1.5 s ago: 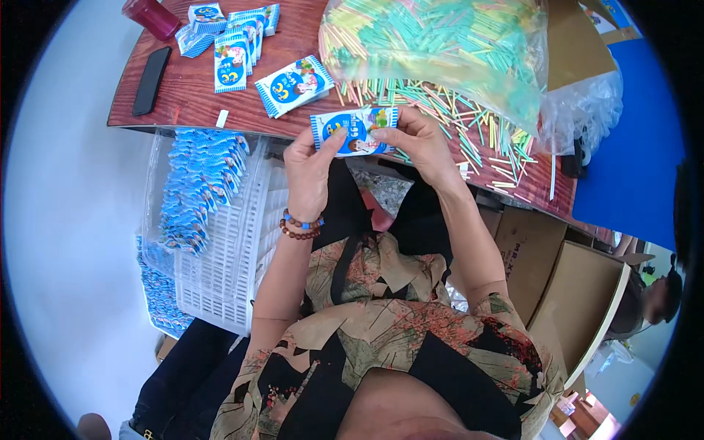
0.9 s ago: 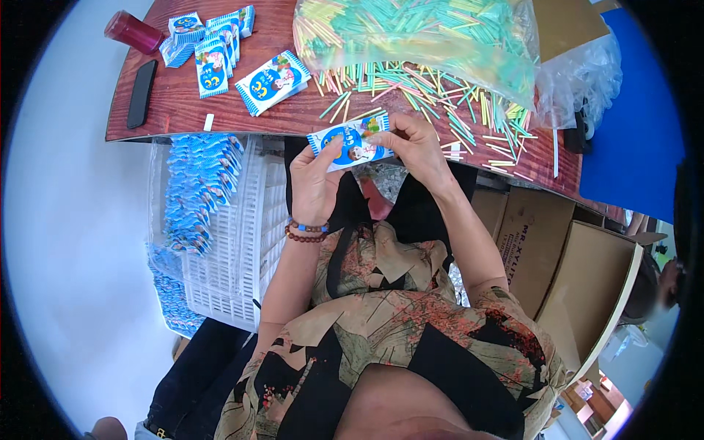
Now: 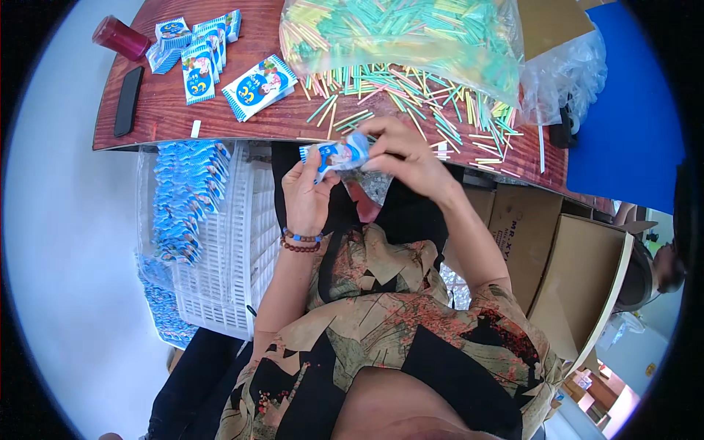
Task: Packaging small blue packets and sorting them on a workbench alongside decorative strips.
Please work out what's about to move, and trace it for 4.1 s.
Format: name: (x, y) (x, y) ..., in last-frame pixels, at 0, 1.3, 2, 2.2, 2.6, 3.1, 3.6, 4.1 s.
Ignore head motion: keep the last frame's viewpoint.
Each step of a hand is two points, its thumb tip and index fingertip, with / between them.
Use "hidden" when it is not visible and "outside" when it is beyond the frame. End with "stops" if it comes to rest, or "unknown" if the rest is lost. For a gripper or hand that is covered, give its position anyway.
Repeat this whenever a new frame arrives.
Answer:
bunch of colorful candy sticks: hidden hidden hidden hidden hidden (400, 68) (416, 71) (400, 79)
right hand: (373, 160)/(374, 151) (396, 68)/(393, 53) (423, 68)/(417, 55) (426, 76)/(422, 64) (403, 77)/(406, 66) (405, 78)/(405, 62) (399, 77)/(394, 70) (390, 80)/(389, 75)

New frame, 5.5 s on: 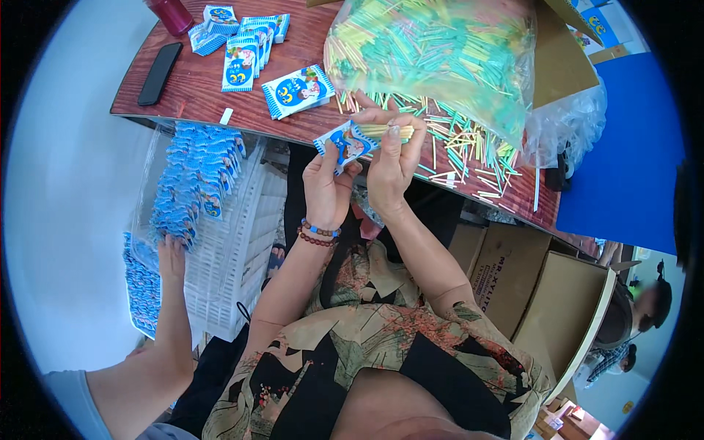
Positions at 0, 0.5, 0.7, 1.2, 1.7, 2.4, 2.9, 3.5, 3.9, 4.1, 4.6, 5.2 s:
blue and white candy packet: (345, 144) (334, 125) (319, 122) (241, 72) stops
blue and white candy packet: (298, 90) (298, 90) (298, 90) (298, 90) (298, 90) (290, 75) (335, 110) (376, 164) (370, 163) (381, 165) (377, 170) (368, 169)
left hand: (328, 143)/(345, 141) (312, 133)/(331, 122) (299, 130)/(317, 114) (233, 109)/(220, 105) (280, 95)/(260, 82) (274, 71)/(265, 65) (322, 105)/(322, 97) (361, 157)/(364, 154) (349, 154)/(358, 154) (356, 153)/(366, 156) (353, 160)/(363, 164) (345, 160)/(355, 163)
right hand: (391, 127)/(389, 124) (377, 111)/(357, 87) (331, 128)/(326, 100) (255, 56)/(259, 49) (296, 59)/(299, 47) (324, 84)/(335, 59) (356, 115)/(364, 119) (391, 164)/(394, 166) (417, 160)/(414, 156) (395, 184)/(399, 165) (451, 165)/(467, 130) (453, 124)/(452, 109)

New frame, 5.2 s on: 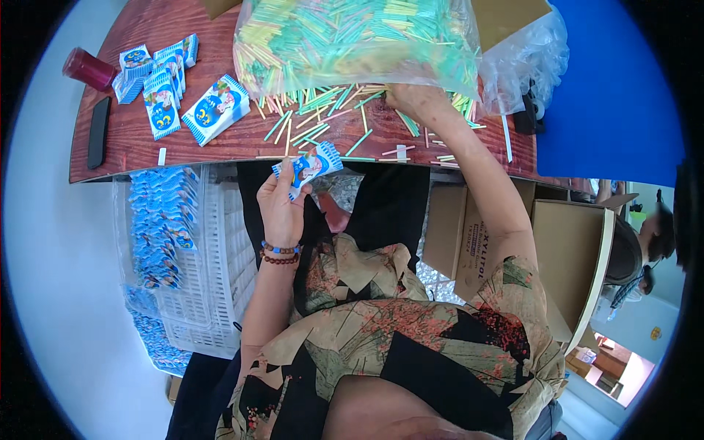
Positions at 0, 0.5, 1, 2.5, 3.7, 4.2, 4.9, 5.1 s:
blue and white candy packet: (309, 166) (306, 165) (308, 166) (301, 170) (298, 169) (298, 151) (288, 136) (286, 132)
bunch of colorful candy sticks: hidden hidden hidden (381, 69) (357, 79) (374, 87) (338, 93) (345, 86)
left hand: (283, 163)/(295, 163) (283, 163)/(295, 162) (286, 164)/(297, 163) (283, 166)/(292, 166) (281, 166)/(290, 166) (275, 152)/(289, 155) (265, 132)/(283, 129) (265, 129)/(282, 126)
right hand: (397, 91)/(392, 75) (417, 119)/(428, 98) (401, 111)/(399, 98) (384, 76)/(383, 72) (349, 88)/(349, 78) (381, 70)/(371, 69) (344, 76)/(335, 72) (355, 68)/(344, 63)

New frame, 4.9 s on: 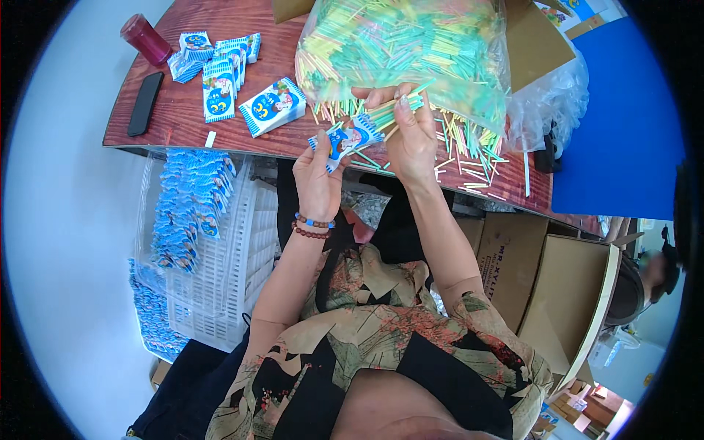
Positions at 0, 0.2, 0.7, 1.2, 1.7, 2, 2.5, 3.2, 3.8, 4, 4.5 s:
blue and white candy packet: (348, 139) (347, 135) (365, 109) (355, 95) (333, 83) (296, 81) (231, 92) (200, 104) (217, 99) stops
blue and white candy packet: (272, 106) (272, 106) (272, 106) (272, 106) (272, 106) (272, 106) (272, 106) (272, 106) (272, 106) (267, 98) (332, 130)
bunch of colorful candy sticks: (395, 110) (401, 106) (392, 89) hidden hidden hidden hidden hidden hidden hidden hidden
left hand: (319, 135)/(334, 136) (319, 132)/(334, 133) (339, 110)/(350, 108) (332, 101)/(340, 89) (322, 94)/(329, 78) (296, 92)/(298, 78) (243, 102)/(241, 93) (240, 119)/(231, 113) (257, 97)/(246, 97) (247, 92)/(238, 93) (302, 120)/(307, 118)
right hand: (403, 97)/(395, 92) (412, 92)/(403, 86) (402, 81)/(384, 80) (402, 50)/(373, 39) (352, 77)/(355, 74) (320, 75)/(316, 74) (254, 86)/(257, 87) (261, 70)/(279, 66) (380, 102)/(383, 93) (381, 101)/(382, 91) (352, 127)/(347, 123)

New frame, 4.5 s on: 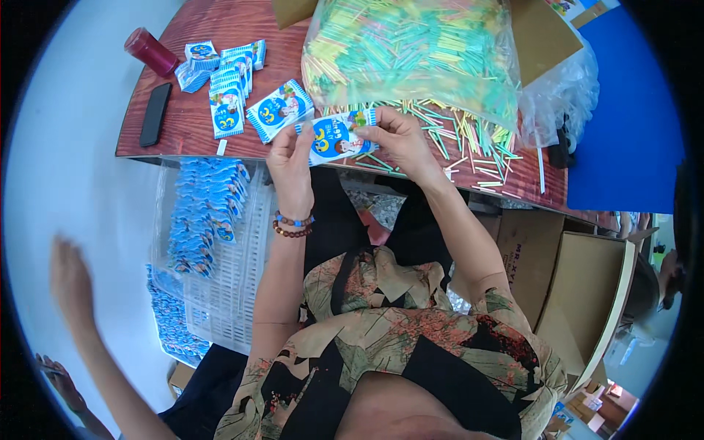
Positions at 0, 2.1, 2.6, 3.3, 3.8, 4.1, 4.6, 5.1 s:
blue and white candy packet: (339, 136) (367, 183) stops
bunch of colorful candy sticks: hidden hidden hidden hidden hidden hidden (418, 98) (400, 104)
left hand: (310, 127)/(314, 125) (347, 177)/(357, 187) (344, 178)/(354, 186) (346, 180)/(354, 185) stops
right hand: (360, 132)/(355, 128) (367, 114)/(378, 90) (371, 111)/(377, 90) (395, 115)/(393, 105) (414, 143)/(396, 116) (409, 135)/(396, 120) (409, 103)/(408, 100) (394, 107)/(392, 104)

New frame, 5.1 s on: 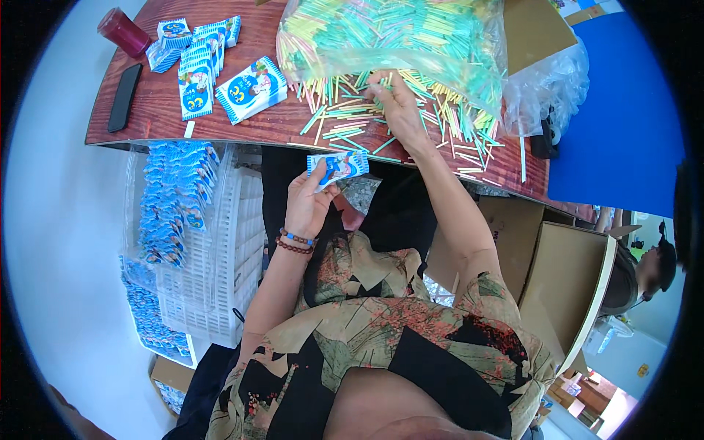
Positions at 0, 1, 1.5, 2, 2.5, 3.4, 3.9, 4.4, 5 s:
blue and white candy packet: (338, 167) (334, 169) (334, 169) (331, 144) (326, 145) (308, 143) (317, 150) (322, 145) (306, 132)
bunch of colorful candy sticks: (382, 84) (417, 83) (404, 92) (400, 106) (379, 119) (323, 123) (331, 131) hidden hidden
few green candy sticks: hidden hidden hidden hidden hidden hidden (383, 126) (346, 124) hidden
left hand: (322, 165)/(328, 167) (316, 165)/(325, 171) (318, 166)/(326, 169) (307, 144)/(321, 146) (303, 148)/(320, 154) (289, 149)/(304, 145) (298, 152)/(315, 151) (300, 145)/(318, 138) (291, 144)/(305, 128)
right hand: (375, 87)/(373, 83) (408, 80)/(406, 75) (391, 93)/(390, 85) (406, 93)/(403, 89) (375, 112)/(383, 105) (377, 132)/(374, 106) (392, 130)/(393, 124) (348, 129)/(348, 120) (318, 140)/(322, 113)

